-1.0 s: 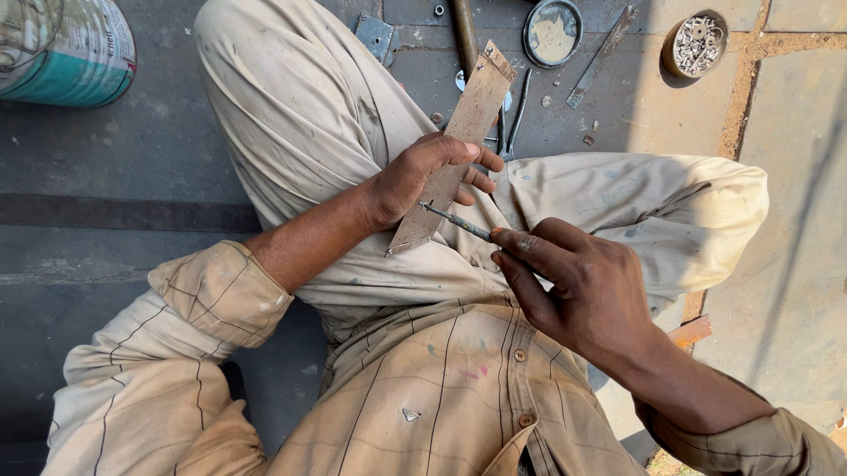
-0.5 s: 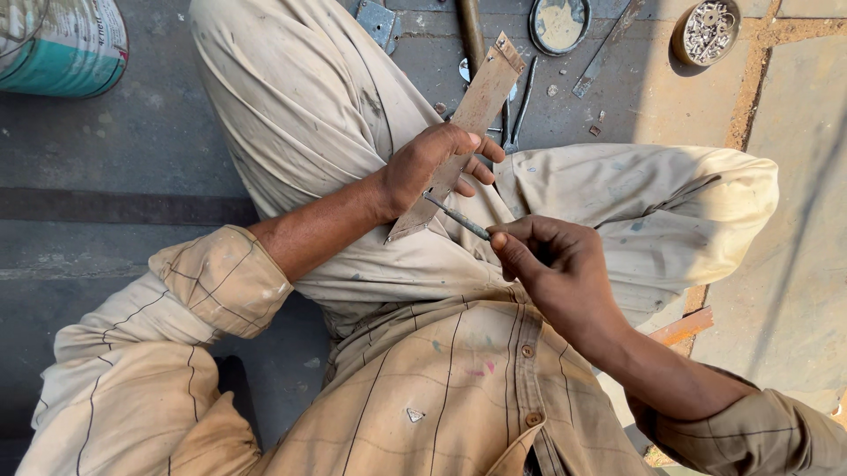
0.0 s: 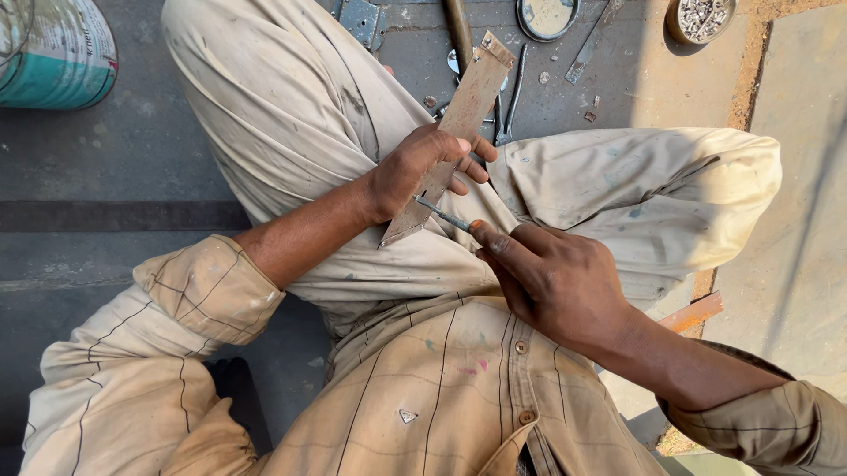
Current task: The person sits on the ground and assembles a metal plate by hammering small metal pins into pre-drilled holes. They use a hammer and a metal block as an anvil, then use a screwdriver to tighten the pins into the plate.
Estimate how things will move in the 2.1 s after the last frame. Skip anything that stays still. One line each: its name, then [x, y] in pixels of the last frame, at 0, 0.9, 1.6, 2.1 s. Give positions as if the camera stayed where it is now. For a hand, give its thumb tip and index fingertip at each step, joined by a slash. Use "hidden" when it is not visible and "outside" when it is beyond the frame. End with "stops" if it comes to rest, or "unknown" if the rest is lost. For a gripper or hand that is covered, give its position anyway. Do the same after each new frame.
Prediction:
right hand: [494, 261]/[478, 225] [489, 240]/[473, 242] [483, 246]/[475, 240] [497, 260]/[488, 221]

